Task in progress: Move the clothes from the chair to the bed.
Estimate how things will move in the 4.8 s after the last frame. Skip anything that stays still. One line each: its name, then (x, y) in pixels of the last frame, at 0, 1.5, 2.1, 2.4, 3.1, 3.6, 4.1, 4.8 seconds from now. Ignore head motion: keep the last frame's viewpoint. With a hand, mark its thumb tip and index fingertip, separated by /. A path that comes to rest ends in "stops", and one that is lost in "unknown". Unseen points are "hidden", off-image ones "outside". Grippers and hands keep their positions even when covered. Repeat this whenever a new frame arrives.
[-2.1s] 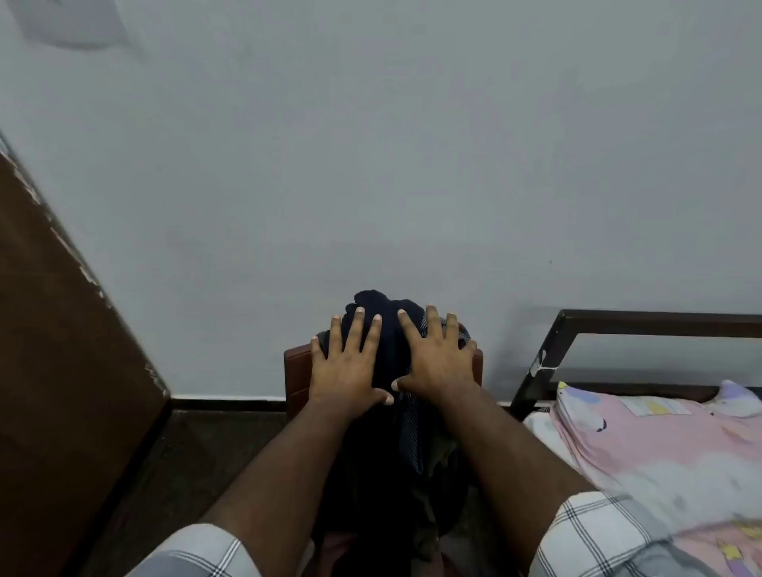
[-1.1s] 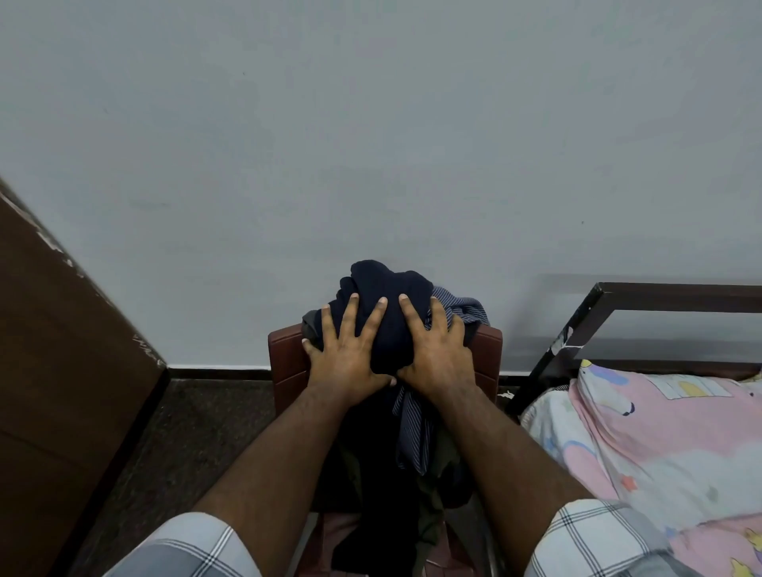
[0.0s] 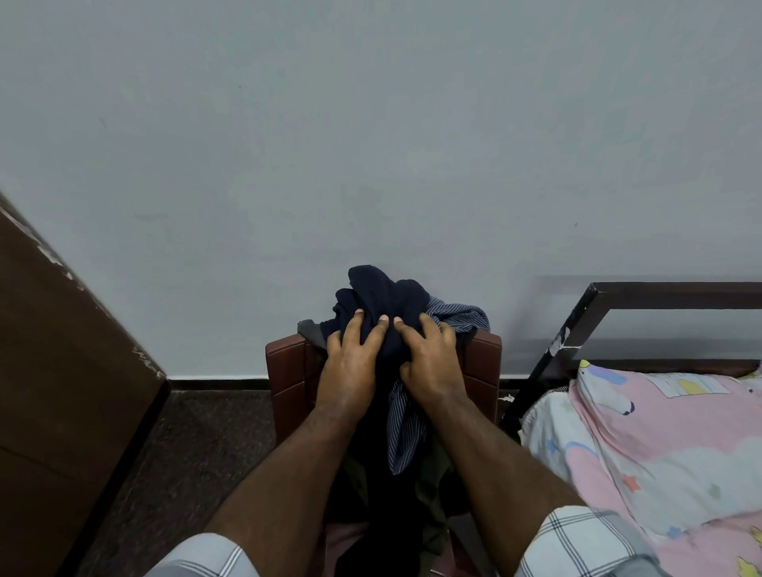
bundle of dark clothes: (391, 393) (538, 417) outside hidden hidden hidden hidden hidden
left hand: (366, 357)/(381, 311) (536, 327)/(637, 183) unknown
right hand: (417, 363)/(401, 317) (700, 327)/(671, 207) unknown

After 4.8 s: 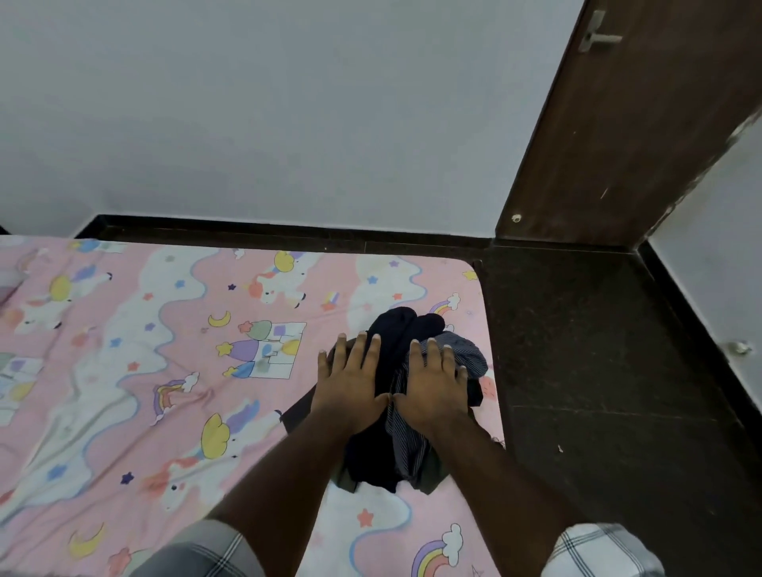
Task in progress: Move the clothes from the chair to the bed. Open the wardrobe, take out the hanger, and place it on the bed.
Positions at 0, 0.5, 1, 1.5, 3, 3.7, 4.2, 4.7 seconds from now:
left hand: (393, 387)/(373, 332) (246, 407)/(193, 355) outside unknown
right hand: (390, 388)/(418, 335) (240, 410)/(255, 335) outside unknown

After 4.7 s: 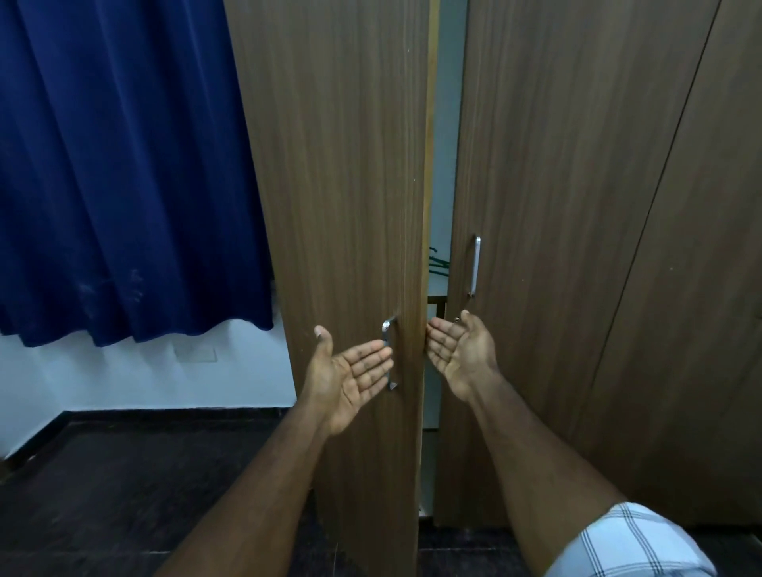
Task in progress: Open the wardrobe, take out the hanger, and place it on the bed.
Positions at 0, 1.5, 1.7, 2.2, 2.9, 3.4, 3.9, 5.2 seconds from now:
wooden wardrobe door: (345, 268) (247, 310) (253, 311) (250, 287) stops
wooden wardrobe door: (554, 244) (554, 244) (554, 244) (554, 244) (554, 244) (536, 247) (581, 259) (663, 299)
left hand: (323, 326)/(386, 346) (48, 404)/(148, 415) (86, 415)/(167, 427) (309, 384)/(358, 406) (417, 275)/(451, 296) (422, 250)/(449, 269) (428, 266)/(465, 290) (597, 319)/(658, 373)
right hand: (458, 315)/(425, 323) (211, 377)/(179, 386) (219, 375)/(182, 388) (423, 368)/(387, 375) (521, 276)/(488, 285) (509, 258)/(480, 270) (539, 281)/(504, 289) outside/(707, 369)

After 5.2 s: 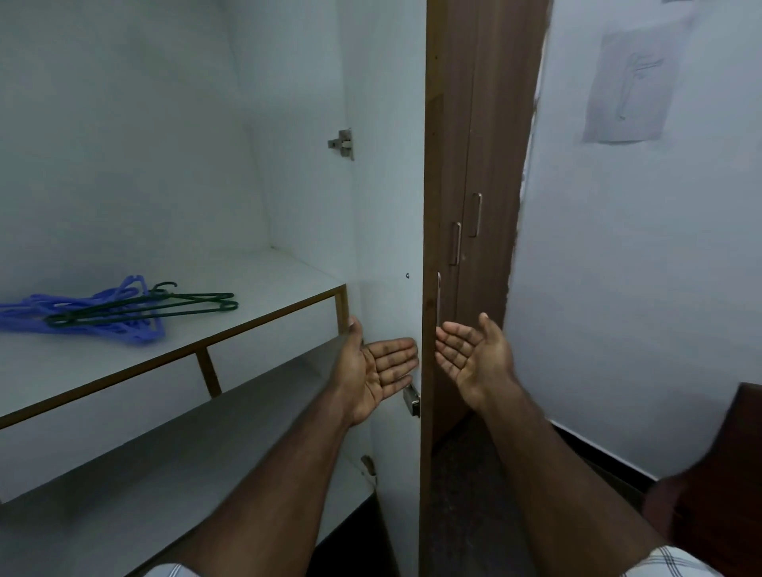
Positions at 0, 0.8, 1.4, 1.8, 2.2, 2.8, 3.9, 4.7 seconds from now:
wooden wardrobe door: (399, 280) (446, 260) stops
left hand: (358, 319)/(416, 347) (450, 279)/(495, 304) (448, 283)/(490, 304) (410, 291)/(448, 310) (254, 317)/(295, 328) (108, 325)/(135, 334) (52, 315)/(91, 329) (54, 314)/(98, 320)
right hand: (480, 317)/(443, 328) (552, 289)/(508, 305) (543, 293)/(506, 305) (494, 301)/(460, 309) (342, 312)/(314, 325) (193, 297)/(182, 305) (143, 287)/(146, 296) (134, 284)/(121, 295)

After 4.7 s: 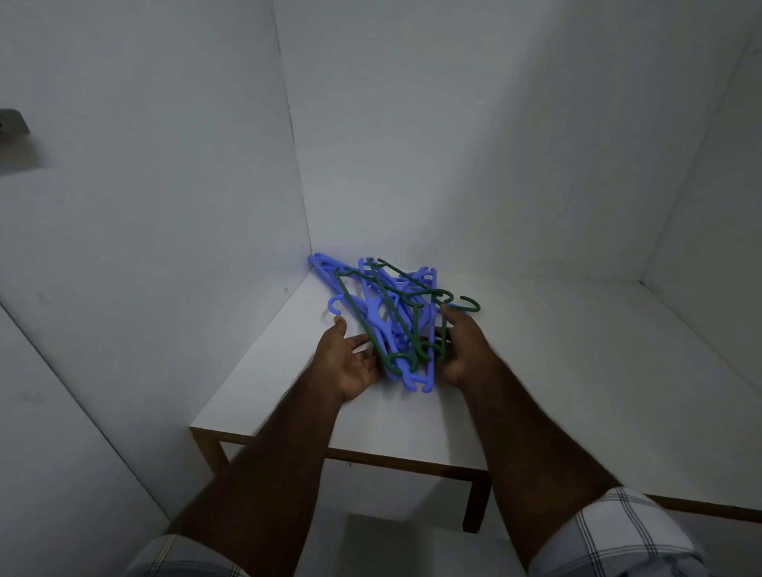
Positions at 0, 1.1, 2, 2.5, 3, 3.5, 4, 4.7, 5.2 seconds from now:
bunch of blue and green hangers: (393, 319) (368, 322) (335, 359) (346, 387) (463, 492) hidden hidden hidden hidden
left hand: (346, 316)/(382, 337) (366, 342)/(388, 342) (358, 364)/(380, 364) (371, 381)/(390, 382) (420, 429)/(450, 425) outside unknown
right hand: (436, 307)/(416, 319) (410, 334)/(400, 338) (405, 372)/(403, 356) (418, 398)/(418, 376) (485, 459)/(485, 427) outside unknown

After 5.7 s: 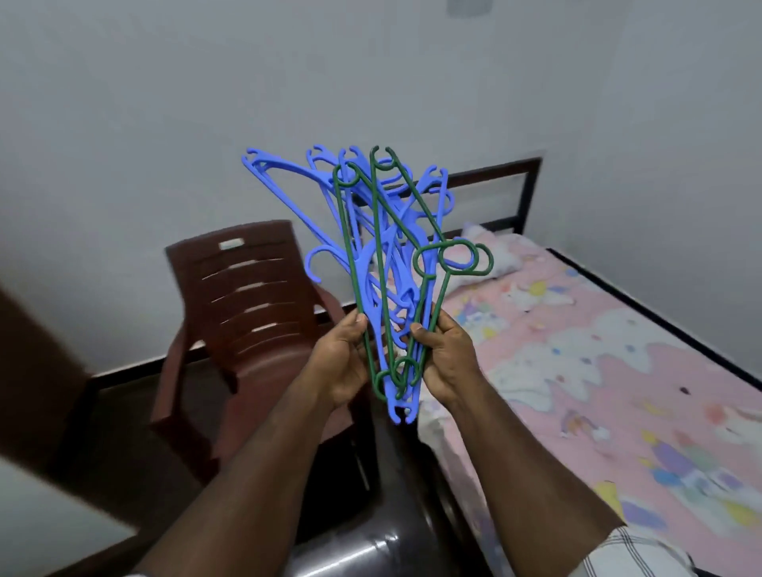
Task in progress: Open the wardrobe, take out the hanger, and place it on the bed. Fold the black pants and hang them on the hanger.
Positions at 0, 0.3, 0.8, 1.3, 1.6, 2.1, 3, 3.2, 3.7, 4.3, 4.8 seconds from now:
bunch of blue and green hangers: (388, 264) (497, 249) (571, 274) (560, 334) (555, 347) (545, 348) (545, 348) (545, 348) (545, 348) (545, 348) hidden
left hand: (366, 322)/(384, 310) (488, 280)/(504, 274) (554, 279)/(568, 282) (543, 308)/(553, 315) (539, 318)/(543, 325) (556, 322)/(549, 321) (761, 503)/(740, 484) outside outside outside outside
right hand: (408, 329)/(408, 310) (525, 296)/(524, 281) (588, 295)/(588, 286) (561, 327)/(564, 321) (555, 333)/(556, 333) (553, 350)/(581, 349) (757, 533)/outside outside outside outside outside

